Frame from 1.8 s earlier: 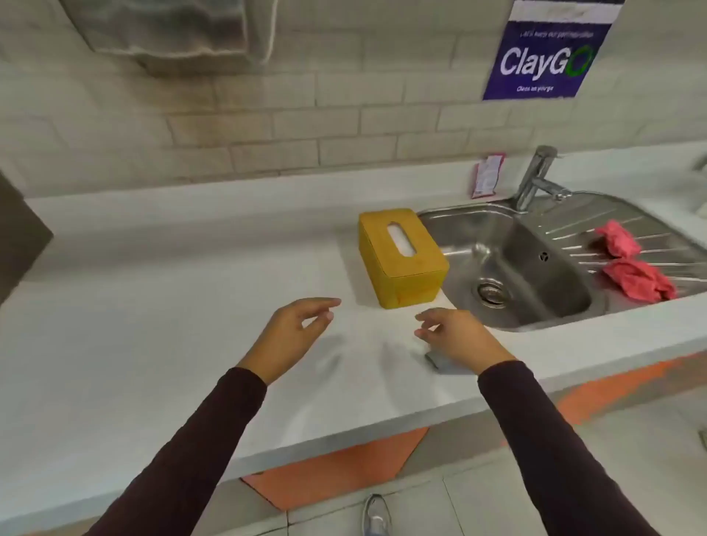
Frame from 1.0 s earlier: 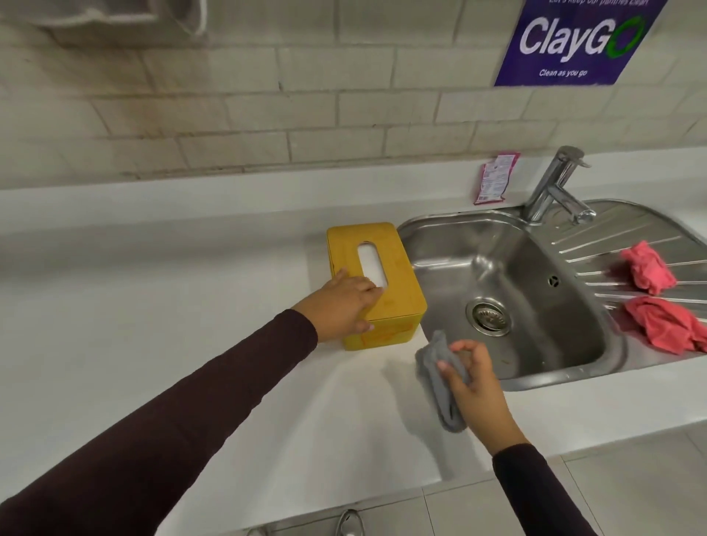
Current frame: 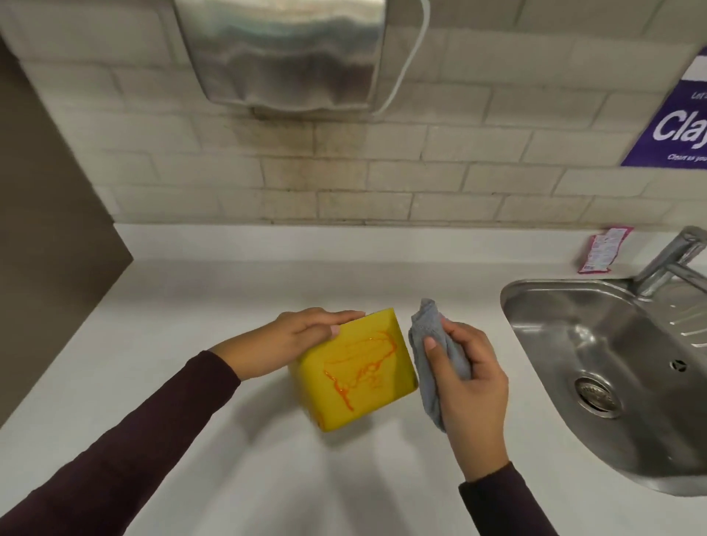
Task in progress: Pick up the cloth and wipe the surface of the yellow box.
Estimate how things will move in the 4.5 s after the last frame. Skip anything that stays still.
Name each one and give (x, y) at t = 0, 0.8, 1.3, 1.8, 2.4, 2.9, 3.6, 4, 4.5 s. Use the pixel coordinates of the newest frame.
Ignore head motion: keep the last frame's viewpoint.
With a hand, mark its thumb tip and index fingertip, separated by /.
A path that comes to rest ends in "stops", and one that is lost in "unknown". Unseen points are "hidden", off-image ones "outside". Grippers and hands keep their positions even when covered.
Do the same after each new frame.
yellow tissue box: (353, 369) (310, 359) (315, 357) (313, 357) (309, 347) stops
grey cloth: (434, 356) (346, 338) (348, 338) (344, 341) (343, 337) (343, 339) (329, 334) (341, 336) (338, 338)
left hand: (341, 325)/(367, 314) (327, 309)/(349, 305) (328, 308)/(350, 304) (327, 308)/(350, 304) (322, 299)/(343, 294) (324, 298)/(344, 295) (321, 295)/(345, 292) (324, 303)/(345, 295) (322, 298)/(342, 288)
right hand: (427, 341)/(432, 323) (355, 318)/(348, 313) (356, 317)/(345, 309) (346, 321)/(339, 311) (352, 320)/(344, 313) (354, 322)/(347, 315) (334, 307)/(332, 316) (348, 314)/(346, 317) (345, 318)/(342, 324)

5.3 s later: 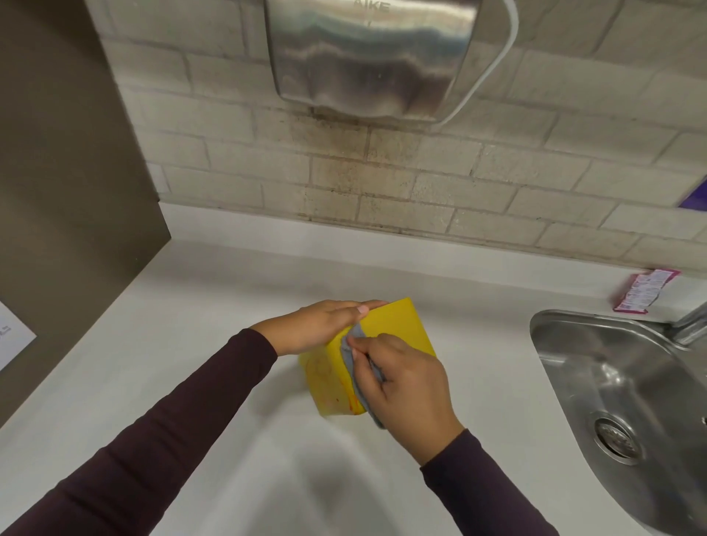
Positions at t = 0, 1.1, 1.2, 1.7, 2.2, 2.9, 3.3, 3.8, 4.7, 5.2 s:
yellow tissue box: (363, 356) (364, 356) (366, 356) (370, 355) (376, 360) (376, 373) (357, 389) (353, 393) (352, 398) (354, 401)
grey cloth: (358, 365) (353, 354) (350, 363) (362, 409) (468, 474) (428, 503) (342, 522) (453, 421) (411, 363) (404, 370)
left hand: (368, 310)/(388, 304) (371, 308)/(392, 302) (371, 310)/(389, 304) (373, 307)/(394, 302) (379, 311)/(396, 314) (372, 305)/(389, 321) (317, 340)/(337, 348) (308, 356)/(329, 357) (314, 358)/(335, 360) (314, 363)/(335, 364)
right hand: (358, 348)/(347, 343) (353, 347)/(345, 346) (349, 360)/(340, 359) (355, 413)/(348, 414) (453, 425)/(421, 416) (400, 457)/(380, 419) (318, 483)/(305, 449) (459, 386)/(447, 394) (416, 349)/(409, 347) (408, 350)/(399, 346)

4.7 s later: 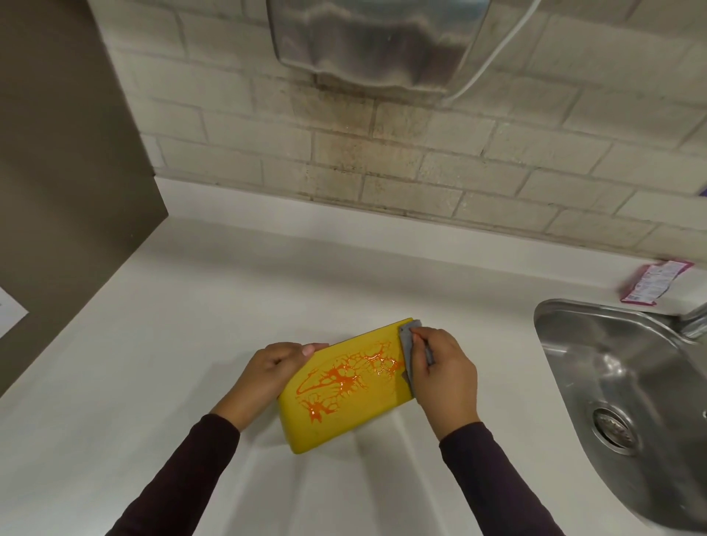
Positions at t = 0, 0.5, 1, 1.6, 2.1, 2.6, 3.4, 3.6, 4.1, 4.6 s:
yellow tissue box: (349, 385) (352, 388) (356, 389) (359, 391) stops
grey cloth: (411, 350) (404, 357) (396, 361) (394, 378) (390, 382) (391, 383) (372, 386) (387, 378) (380, 379) (360, 389)
right hand: (417, 336)/(410, 334) (409, 338)/(399, 333) (399, 340)/(389, 337) (398, 360)/(385, 349) (392, 362)/(382, 358) (393, 362)/(382, 357) (375, 367)/(364, 362) (388, 350)/(380, 353) (382, 355)/(371, 351) (360, 365)/(350, 358)

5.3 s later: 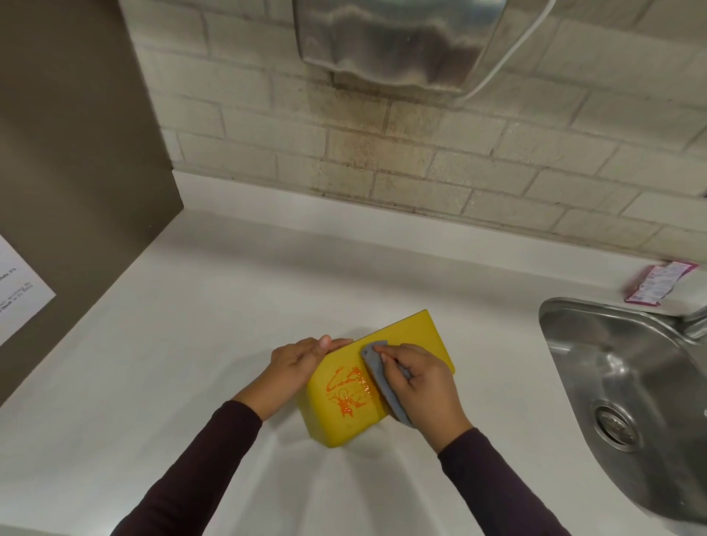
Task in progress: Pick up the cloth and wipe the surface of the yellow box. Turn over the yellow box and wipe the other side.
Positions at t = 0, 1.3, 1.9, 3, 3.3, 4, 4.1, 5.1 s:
grey cloth: (382, 378) (366, 386) (357, 385) (349, 420) (361, 444) (456, 432) (459, 432) (448, 454)
right hand: (382, 355)/(372, 349) (362, 364)/(352, 359) (358, 359)/(347, 360) (345, 407)/(333, 405) (354, 432)/(347, 433) (488, 412)/(436, 387) (485, 427)/(435, 391) (469, 453)/(448, 420)

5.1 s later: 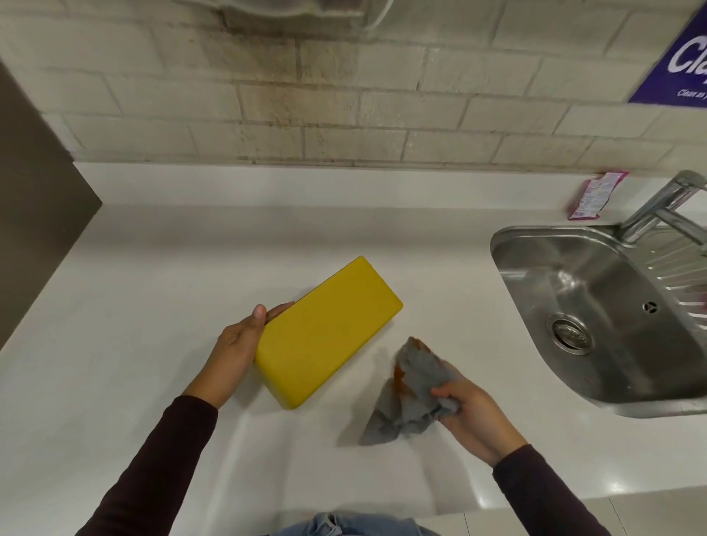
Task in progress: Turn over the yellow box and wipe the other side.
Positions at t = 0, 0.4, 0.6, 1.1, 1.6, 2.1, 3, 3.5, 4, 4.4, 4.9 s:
yellow tissue box: (326, 332) (325, 332) (326, 332) (329, 333) (328, 336) (326, 334) (334, 336) (330, 335) (322, 315) (288, 312) (237, 311)
grey cloth: (411, 395) (410, 406) (399, 410) (406, 414) (349, 300) (285, 360) (399, 289) (411, 377) (405, 378) (357, 397) (291, 412)
left hand: (262, 304)/(295, 304) (262, 305)/(295, 305) (264, 302)/(295, 304) (266, 303)/(298, 305) (262, 305)/(298, 304) (272, 306)/(304, 301) (287, 321)/(307, 303) (329, 285)/(316, 300) (323, 259)/(322, 268) (266, 262)/(276, 262) (172, 293)/(217, 287)
right hand: (430, 389)/(408, 363) (434, 404)/(405, 378) (423, 444)/(397, 404) (410, 410)/(413, 405) (354, 323)/(344, 294) (284, 411)/(255, 401) (420, 312)/(400, 287) (410, 355)/(380, 343) (402, 349)/(367, 331) (360, 369)/(315, 337) (293, 387)/(248, 368)

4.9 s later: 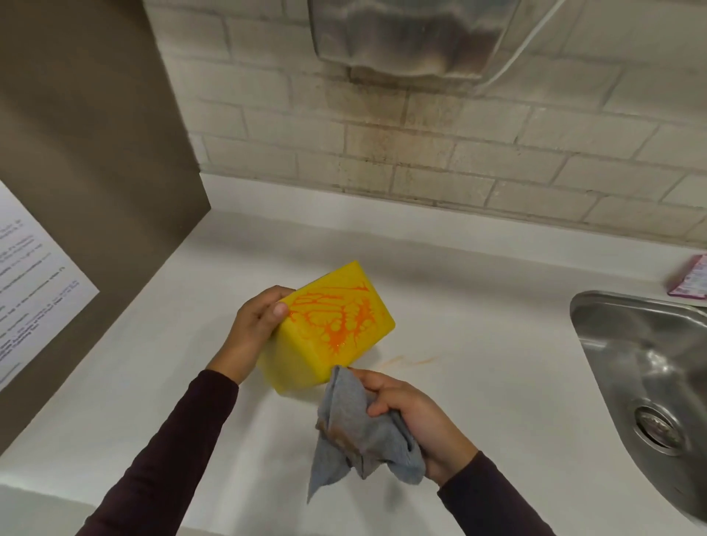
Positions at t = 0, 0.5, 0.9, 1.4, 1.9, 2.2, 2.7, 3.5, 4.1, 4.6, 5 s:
yellow tissue box: (327, 327) (310, 342) (305, 343) (305, 344) (307, 336) (308, 340) (310, 343) (312, 335) (311, 332) (306, 332) (316, 330)
grey cloth: (360, 434) (384, 310) (343, 302) (340, 312) (348, 330) (337, 317) (334, 317) (320, 355) (336, 337) (317, 326) (298, 354)
left hand: (286, 301)/(309, 301) (271, 321)/(301, 312) (271, 305)/(299, 306) (268, 307)/(299, 305) (267, 307)/(295, 307) (271, 311)/(298, 308) (272, 311)/(299, 311) (270, 304)/(296, 307) stops
right hand: (366, 410)/(326, 382) (396, 293)/(405, 274) (363, 303)/(353, 273) (347, 336)/(340, 279) (359, 342)/(343, 317) (345, 306)/(329, 277) (344, 305)/(324, 279) (327, 347)/(302, 333) (340, 324)/(310, 310) (323, 313)/(293, 305) (301, 333)/(264, 327)

